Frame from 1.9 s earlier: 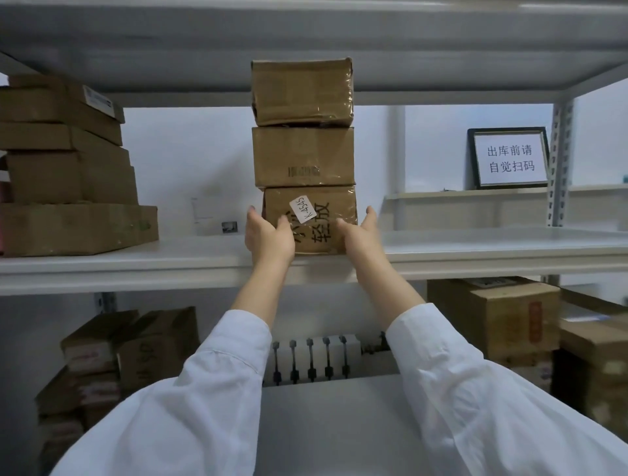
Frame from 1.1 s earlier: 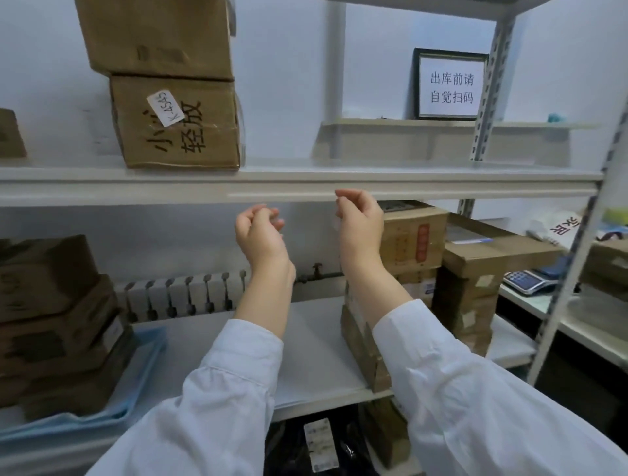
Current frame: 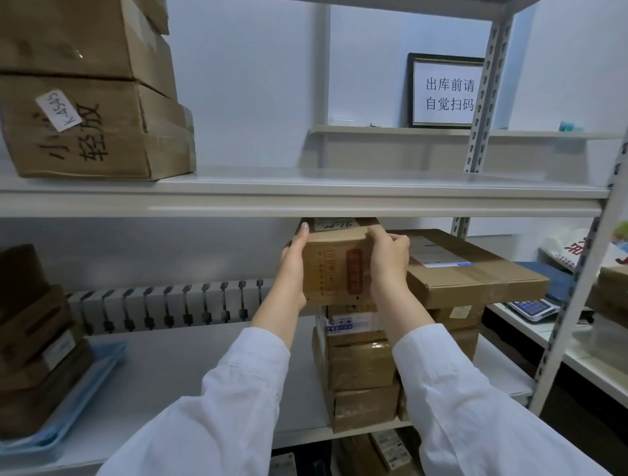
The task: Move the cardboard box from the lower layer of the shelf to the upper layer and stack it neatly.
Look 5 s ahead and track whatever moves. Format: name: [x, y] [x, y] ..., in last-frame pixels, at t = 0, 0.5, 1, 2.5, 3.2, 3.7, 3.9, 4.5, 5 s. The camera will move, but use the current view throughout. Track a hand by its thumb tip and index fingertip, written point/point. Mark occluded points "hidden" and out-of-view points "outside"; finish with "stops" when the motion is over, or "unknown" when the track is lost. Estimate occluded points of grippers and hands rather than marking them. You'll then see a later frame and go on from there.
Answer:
cardboard box with red print: [338, 263] [276, 279] [224, 294] [213, 138] stops
cardboard box with blue and white tape: [351, 322] [351, 322] [351, 322] [351, 322] [351, 322] [351, 322] [351, 322] [351, 322] [353, 297]
left hand: [314, 217]/[318, 242] [211, 236]/[227, 256] [132, 233]/[142, 255] [146, 127]/[146, 124] [155, 170]/[145, 160] [158, 170]/[155, 159] [157, 177]/[152, 166] [292, 259]/[295, 262] [345, 292]/[340, 318]
right hand: [373, 227]/[380, 237] [339, 224]/[359, 229] [302, 229]/[299, 236] [233, 161]/[255, 122] [243, 163]/[276, 138] [264, 173]/[277, 141] [264, 170]/[280, 146] [329, 260]/[329, 251] [347, 277]/[341, 264]

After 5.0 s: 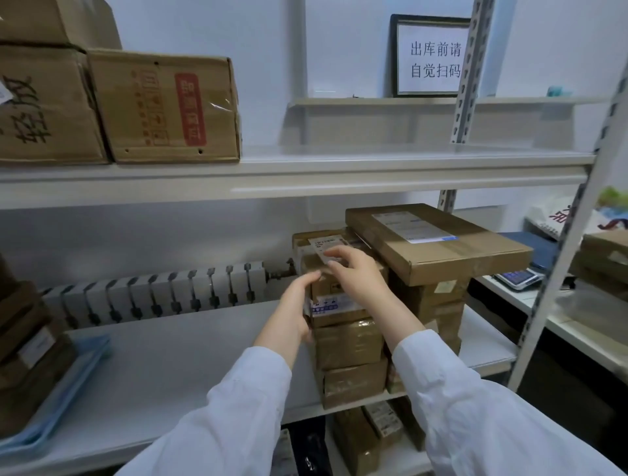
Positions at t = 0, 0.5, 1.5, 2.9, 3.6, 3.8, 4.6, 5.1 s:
cardboard box with blue and white tape: [332, 280] [295, 276] [284, 279] [259, 279] [259, 291] [239, 307] [147, 214] outside
plain taped cardboard box: [347, 342] [347, 342] [341, 324] [338, 322] [322, 347] stops
left hand: [327, 274]/[323, 300] [262, 276]/[275, 288] [246, 294]/[267, 293] [201, 314]/[239, 308] [187, 310]/[226, 308] [155, 305]/[202, 304] outside/[97, 195] outside
right hand: [328, 258]/[322, 245] [344, 251]/[348, 241] [345, 306]/[363, 311] [347, 316]/[362, 324] [325, 256]/[336, 253] [312, 216]/[330, 222] [296, 96]/[318, 116] outside

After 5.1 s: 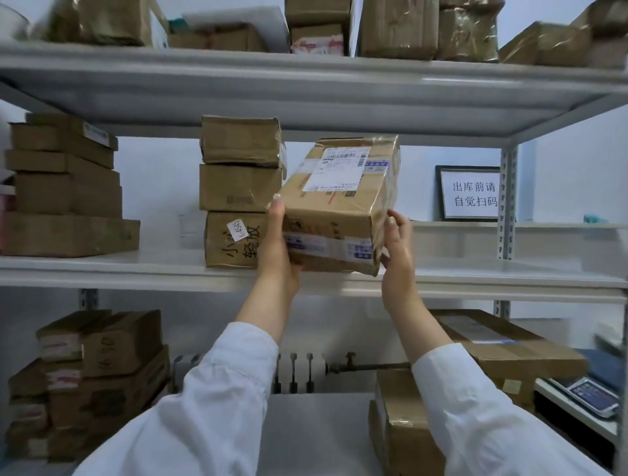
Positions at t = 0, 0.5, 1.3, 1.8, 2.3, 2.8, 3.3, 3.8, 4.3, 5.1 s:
cardboard box with blue and white tape: [339, 204] [338, 187] [326, 184] [320, 185] stops
plain taped cardboard box: [404, 417] [404, 417] [404, 417] [404, 417] [404, 417] [404, 417] [404, 417] [404, 417] [416, 410] [354, 369]
left hand: [283, 194]/[301, 205] [322, 173]/[300, 186] [299, 195]/[282, 193] [286, 212]/[283, 207] [291, 214]/[277, 205] [297, 228]/[293, 221] [329, 283]/[339, 275] [358, 344]/[364, 340] [400, 397]/[388, 434] [324, 394]/[318, 388]
right hand: [385, 221]/[380, 209] [355, 189]/[358, 185] [342, 197]/[340, 195] [334, 199]/[336, 196] [331, 197]/[333, 198] [356, 219]/[364, 224] [377, 283]/[374, 295] [399, 359]/[411, 358] [415, 379]/[420, 390] [375, 308]/[372, 323]

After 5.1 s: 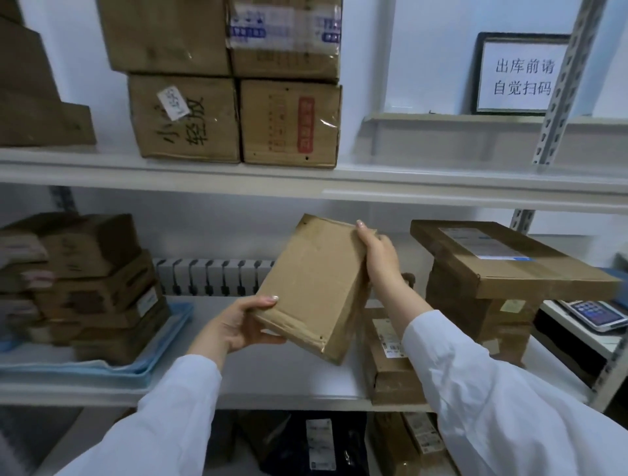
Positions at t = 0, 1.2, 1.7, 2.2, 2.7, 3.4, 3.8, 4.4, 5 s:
plain taped cardboard box: [316, 287] hidden outside outside outside outside outside outside outside
left hand: [285, 311]/[287, 302] [201, 102]/[219, 103] outside outside outside outside outside outside [244, 34]/[242, 9]
right hand: [357, 216]/[358, 234] [341, 30]/outside outside outside outside outside outside outside [376, 26]/[353, 38]

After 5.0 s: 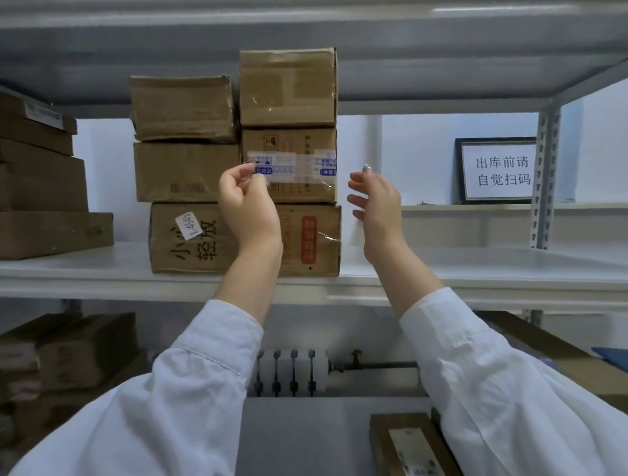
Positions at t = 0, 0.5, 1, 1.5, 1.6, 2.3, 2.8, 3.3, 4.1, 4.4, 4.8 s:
small brown box with white label: [410, 448] [410, 448] [410, 448] [430, 464] [427, 462] [348, 422] [301, 432] [310, 379] [383, 218] [406, 244] [399, 249]
left hand: [255, 180]/[255, 166] [314, 333]/[317, 324] [384, 427]/[380, 432] [407, 455]/[406, 470] [404, 438]/[388, 448] [291, 395]/[297, 406] [230, 409]/[258, 444] [203, 420]/[257, 364] [348, 244]/[323, 228] [385, 250]/[361, 223] [398, 245]/[338, 233]
right hand: [368, 168]/[349, 176] [380, 330]/[373, 342] [416, 421]/[417, 433] [427, 435]/[422, 441] [426, 427]/[423, 437] [409, 359]/[420, 377] [364, 323]/[362, 359] [405, 295]/[394, 326] [484, 197]/[473, 195] [477, 228]/[448, 239] [429, 262]/[433, 229]

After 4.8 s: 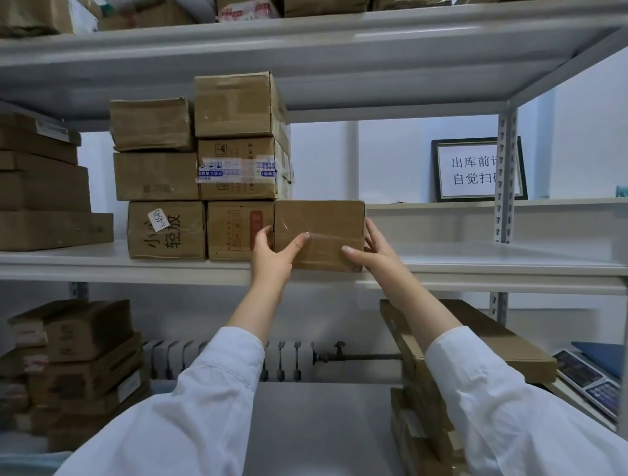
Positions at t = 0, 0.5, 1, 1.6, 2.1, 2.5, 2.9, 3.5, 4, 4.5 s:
wide flat cardboard box with shipping label: [481, 339] [481, 339] [481, 339] [481, 339] [447, 338] [439, 339] [407, 348] [367, 383] [365, 387] [381, 304]
left hand: [311, 230]/[275, 223] [290, 244]/[279, 227] [296, 252]/[282, 249] [356, 293]/[341, 291] [438, 348]/[432, 361] [409, 344]/[401, 345] [352, 339]/[352, 343] [292, 325]/[295, 334] [282, 307]/[287, 323] [285, 267]/[292, 273]
right hand: [338, 245]/[356, 219] [360, 257]/[360, 233] [369, 264]/[361, 241] [410, 306]/[400, 300] [458, 326]/[453, 314] [476, 314]/[479, 308] [457, 315]/[483, 302] [424, 317]/[450, 305] [426, 284]/[437, 297] [450, 249]/[488, 242]

